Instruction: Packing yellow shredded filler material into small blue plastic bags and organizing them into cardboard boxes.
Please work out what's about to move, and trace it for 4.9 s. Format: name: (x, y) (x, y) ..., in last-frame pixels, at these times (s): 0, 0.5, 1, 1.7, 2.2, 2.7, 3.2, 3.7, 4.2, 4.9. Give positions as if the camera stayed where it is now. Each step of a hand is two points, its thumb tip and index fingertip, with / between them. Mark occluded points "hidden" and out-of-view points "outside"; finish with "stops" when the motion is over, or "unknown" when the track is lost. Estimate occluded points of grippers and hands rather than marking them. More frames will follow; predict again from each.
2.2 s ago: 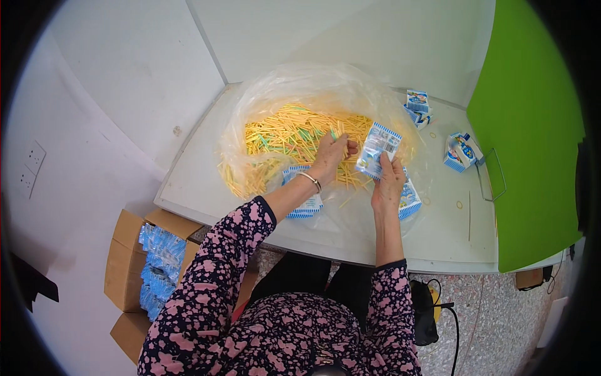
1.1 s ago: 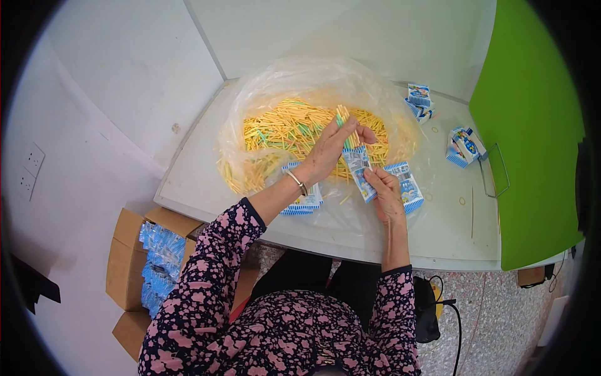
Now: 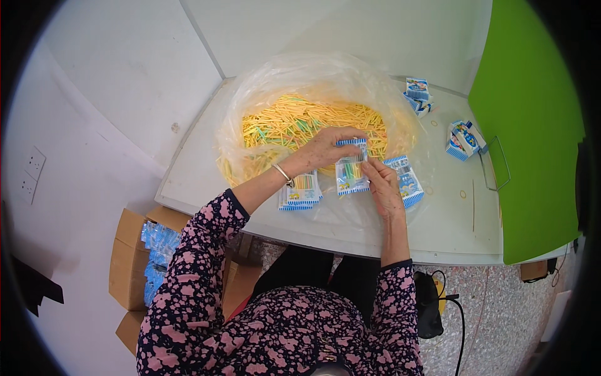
small blue plastic bag: (352, 167) (347, 166) (309, 181) stops
small blue plastic bag: (407, 180) (407, 180) (399, 181) (365, 165) (372, 154) (331, 208) stops
bunch of yellow and green sticks: (351, 171) (346, 171) (309, 182) stops
left hand: (360, 151)/(365, 138) (352, 156)/(355, 137) (313, 171)/(315, 153) (361, 156)/(355, 153) (357, 141)/(353, 138) (339, 174)/(345, 156) (334, 150)/(337, 136) (330, 160)/(331, 156) (327, 149)/(341, 126) (317, 154)/(352, 148)
right hand: (364, 166)/(357, 162) (366, 169)/(366, 166) (408, 176)/(414, 174) (372, 167)/(374, 168) (380, 162)/(375, 168) (341, 205)/(347, 209) (337, 211)/(342, 214) stops

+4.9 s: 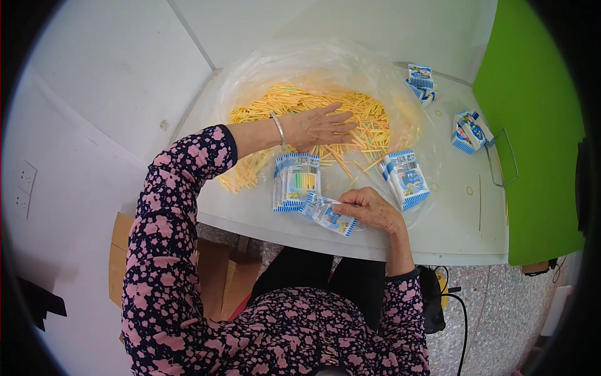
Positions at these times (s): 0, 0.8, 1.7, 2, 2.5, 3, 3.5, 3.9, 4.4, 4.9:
small blue plastic bag: (329, 216) (328, 214) (378, 141) (374, 138) (361, 129) (342, 167) (344, 176) (350, 177) (346, 182) (345, 183)
bunch of yellow sticks: hidden (339, 133) (323, 112) (337, 135) (332, 125) (303, 94) (315, 124) (314, 129) (310, 140) (305, 148)
left hand: (314, 148)/(352, 141) (331, 148)/(345, 143) (344, 107)/(352, 118) (361, 123)/(365, 126) (351, 112)/(357, 122) (334, 77)/(349, 92) (352, 104)/(369, 122) (347, 105)/(365, 121) (333, 103)/(349, 116) (336, 111)/(353, 123)

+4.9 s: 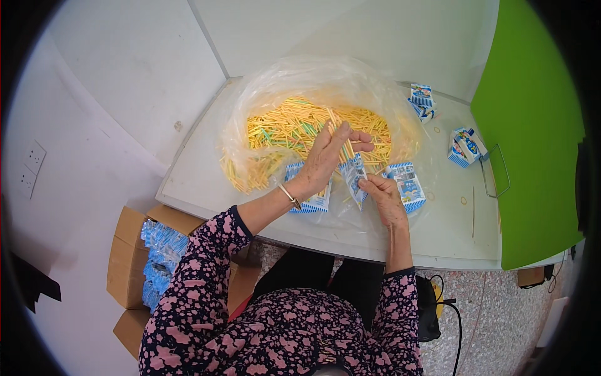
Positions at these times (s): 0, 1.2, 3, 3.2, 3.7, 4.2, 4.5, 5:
small blue plastic bag: (355, 179) (350, 180) (319, 182) (336, 191) stops
small blue plastic bag: (408, 185) (408, 185) (400, 185) (402, 182) (385, 167) (390, 171) (371, 170) (365, 178)
bunch of yellow sticks: (341, 136) (340, 152) (317, 184) (337, 192) stops
left hand: (346, 123)/(359, 135) (347, 144)/(356, 149) (320, 178)/(324, 162) (338, 170)/(338, 150) (377, 158)/(370, 158) (384, 162)/(383, 152) (370, 165)/(365, 157) (363, 165)/(353, 166)
right hand: (361, 184)/(354, 181) (359, 182)/(352, 182) (406, 178)/(416, 177) (408, 174)/(418, 170) (380, 170)/(392, 162) (386, 171)/(389, 169) (378, 176)/(377, 176) (373, 174)/(370, 178)

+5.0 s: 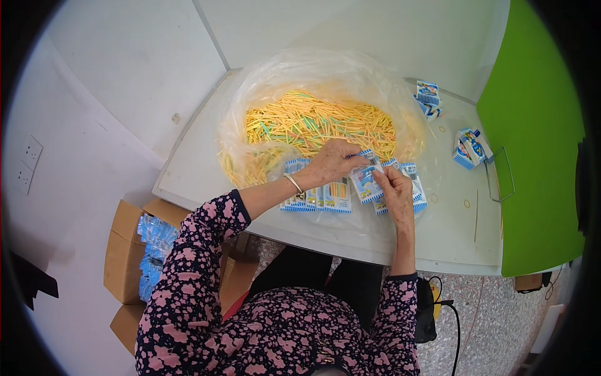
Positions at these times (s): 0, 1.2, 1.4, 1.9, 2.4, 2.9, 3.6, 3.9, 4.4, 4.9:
small blue plastic bag: (367, 178) (397, 158) (396, 158) (404, 145) (393, 141) (385, 131) (367, 168) stops
bunch of yellow and green sticks: hidden hidden (345, 108) (343, 110) (366, 141) (359, 131) (348, 109) (348, 112) (351, 124) (369, 169)
left hand: (366, 163)/(354, 164) (359, 130)/(357, 123) (356, 130)/(353, 123) (348, 108)/(354, 115) (379, 137)/(371, 131) (364, 123)/(369, 125) (347, 88)/(357, 101) (347, 92)/(359, 108) (360, 119)/(369, 132) (371, 153)/(371, 143)
right hand: (375, 173)/(372, 177) (405, 163)/(401, 178) (403, 163)/(402, 180) (403, 154)/(395, 158) (388, 146)/(379, 137) (389, 137)/(380, 133) (375, 171)/(369, 176) (375, 173)/(371, 181) (376, 172)/(371, 181) (379, 168)/(372, 166)

